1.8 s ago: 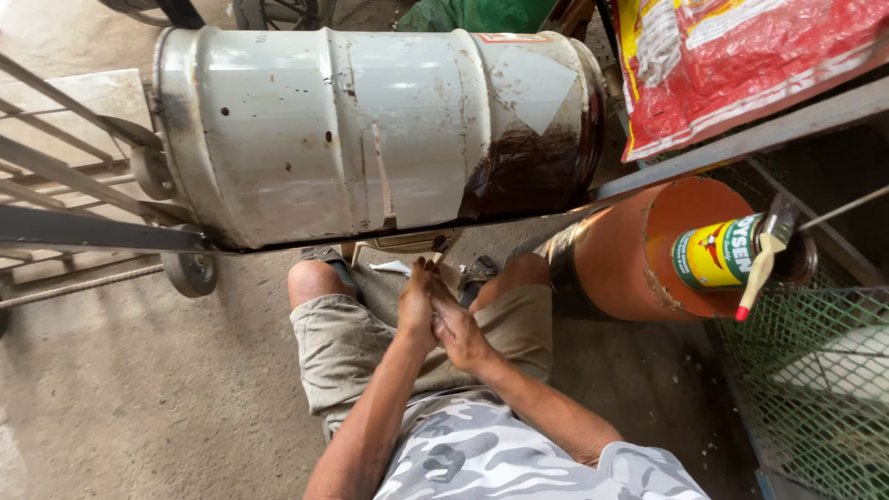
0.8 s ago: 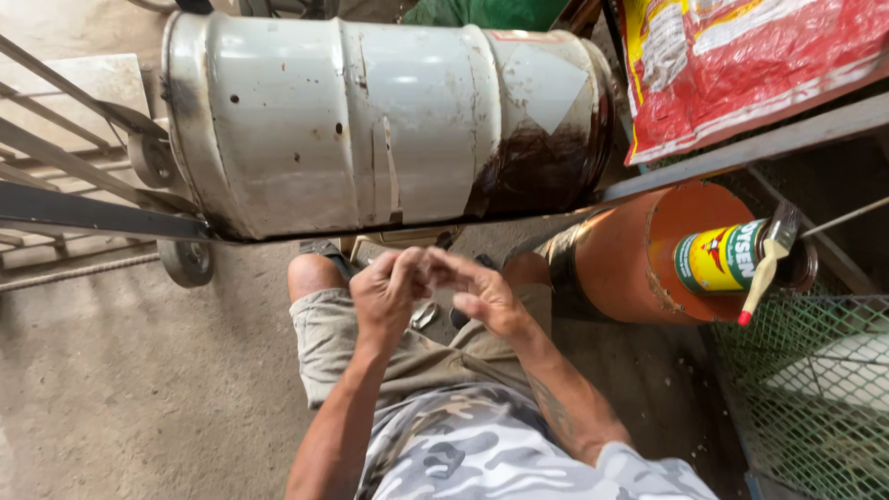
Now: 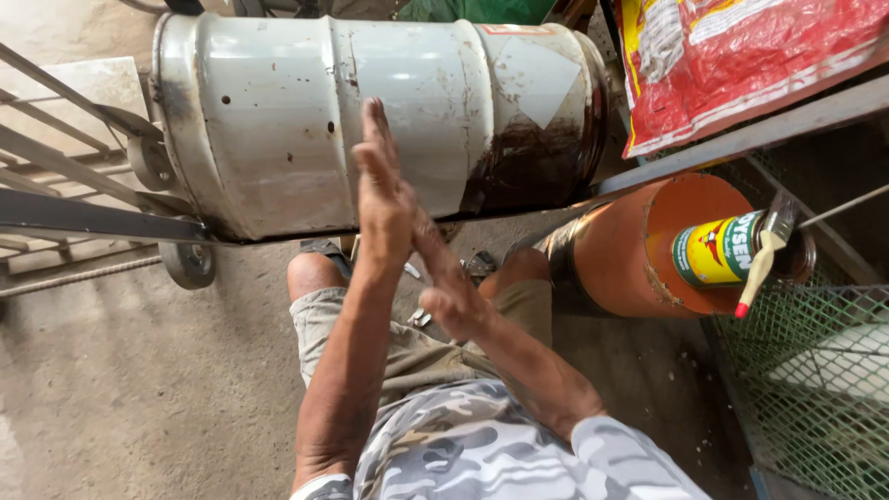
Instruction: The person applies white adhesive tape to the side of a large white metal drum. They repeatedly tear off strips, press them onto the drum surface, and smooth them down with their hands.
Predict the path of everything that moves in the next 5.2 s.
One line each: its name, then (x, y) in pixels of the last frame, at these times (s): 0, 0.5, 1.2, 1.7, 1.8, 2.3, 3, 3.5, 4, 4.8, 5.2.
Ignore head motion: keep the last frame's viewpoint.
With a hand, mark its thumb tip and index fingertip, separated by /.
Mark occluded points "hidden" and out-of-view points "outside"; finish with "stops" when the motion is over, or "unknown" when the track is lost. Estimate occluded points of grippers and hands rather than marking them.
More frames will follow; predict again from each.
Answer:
left hand: (367, 167)/(370, 107) (380, 205)/(378, 181) (376, 134)/(384, 75) (377, 131)/(390, 82) (379, 132)/(390, 77) (375, 128)/(381, 86) (359, 119)/(385, 71) (359, 126)/(391, 78) (374, 130)/(389, 99) (376, 138)/(396, 100) (381, 147)/(402, 108)
right hand: (424, 284)/(398, 187) (437, 130)/(416, 68) (421, 127)/(419, 57) (421, 127)/(417, 54) (422, 128)/(417, 52) (418, 126)/(416, 53) (415, 127)/(415, 53) (414, 125)/(418, 53) (413, 125)/(416, 55) (398, 147)/(395, 120) (396, 146)/(403, 150)

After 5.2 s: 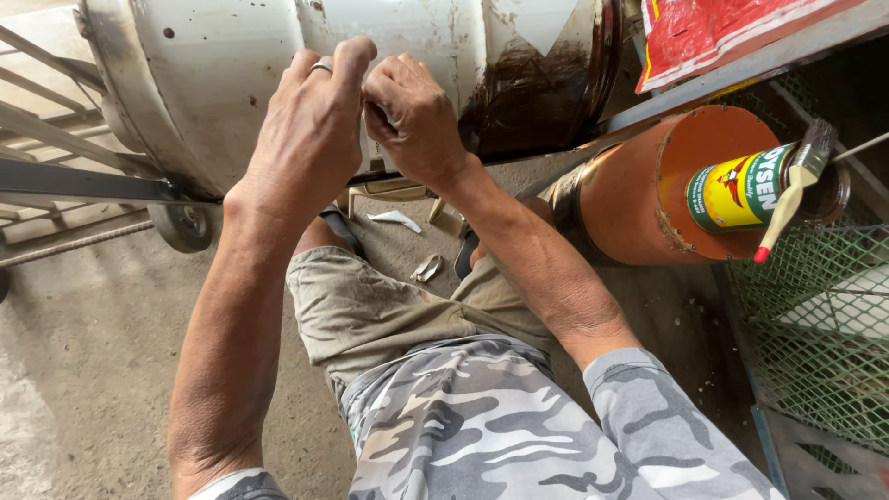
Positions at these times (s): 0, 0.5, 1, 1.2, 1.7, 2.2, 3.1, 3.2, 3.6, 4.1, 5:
strip of white tape: (371, 142) (360, 136) (373, 141) (373, 141) (370, 155) (373, 168) (379, 181) (380, 184) stops
left hand: (344, 98)/(362, 50) (318, 111)/(343, 43) (327, 109)/(347, 59) (328, 107)/(346, 63) (315, 115)/(336, 65) (342, 147)/(336, 130) (367, 165)/(385, 175) (368, 166)/(385, 175) (369, 171)/(386, 178) (378, 184)/(389, 191) (381, 200)/(391, 209)
right hand: (366, 98)/(373, 103) (379, 116)/(369, 116) (385, 148)/(378, 147) (385, 161)/(383, 157) (388, 183)/(383, 177) (393, 199)/(384, 193) (399, 223)/(387, 216) (399, 226)/(385, 218) (399, 235)/(389, 228) (405, 253)/(388, 237) (438, 210)/(407, 181)

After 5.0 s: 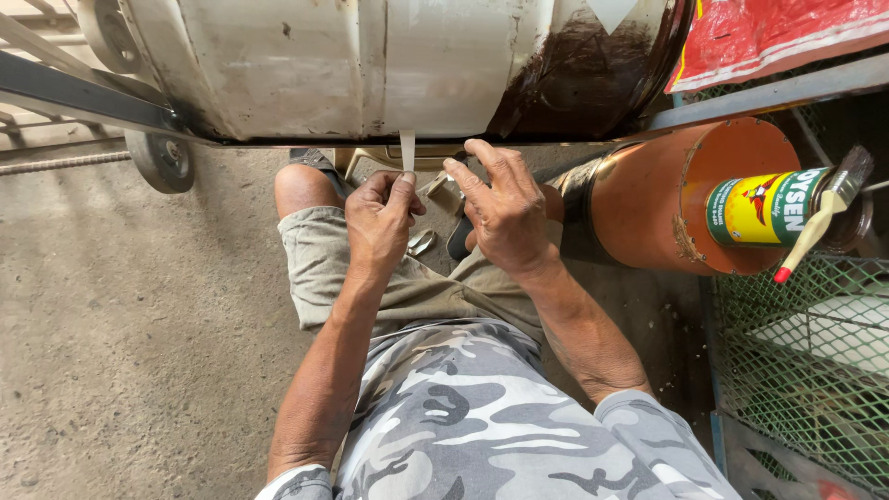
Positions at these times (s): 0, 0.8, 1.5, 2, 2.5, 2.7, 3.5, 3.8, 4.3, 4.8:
left hand: (409, 175)/(417, 185) (404, 188)/(412, 196) (405, 189)/(414, 197) (407, 186)/(419, 195) (411, 190)/(422, 199) (414, 191)/(428, 201) (417, 192)/(431, 204) (413, 195)/(428, 206) (419, 207)/(432, 217) (405, 160)/(425, 165)
right hand: (475, 194)/(451, 159) (469, 100)/(448, 40) (469, 100)/(445, 39) (463, 104)/(441, 41) (459, 109)/(438, 37) (459, 140)/(434, 90) (446, 171)/(430, 153) (427, 178)/(410, 188) (427, 169)/(419, 179) (443, 163)/(437, 172)

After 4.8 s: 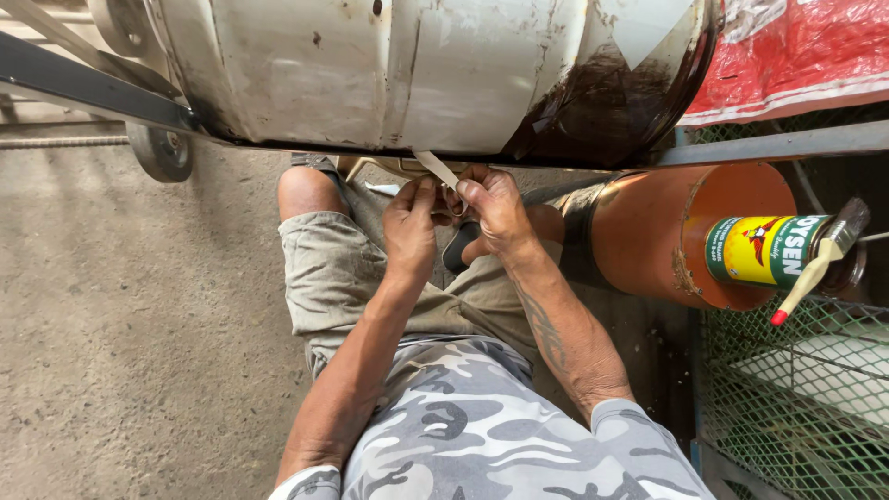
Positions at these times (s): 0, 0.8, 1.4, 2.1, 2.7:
strip of white tape: (442, 174) (447, 177) (492, 179) (476, 242) (459, 235)
left hand: (426, 179)/(444, 185) (426, 176)/(440, 181) (419, 176)/(436, 182) (469, 254)/(470, 244) (460, 260)/(443, 221)
right hand: (462, 184)/(455, 193) (469, 185)/(465, 193) (501, 186)/(493, 192) (486, 239)/(483, 253) (469, 233)/(453, 236)

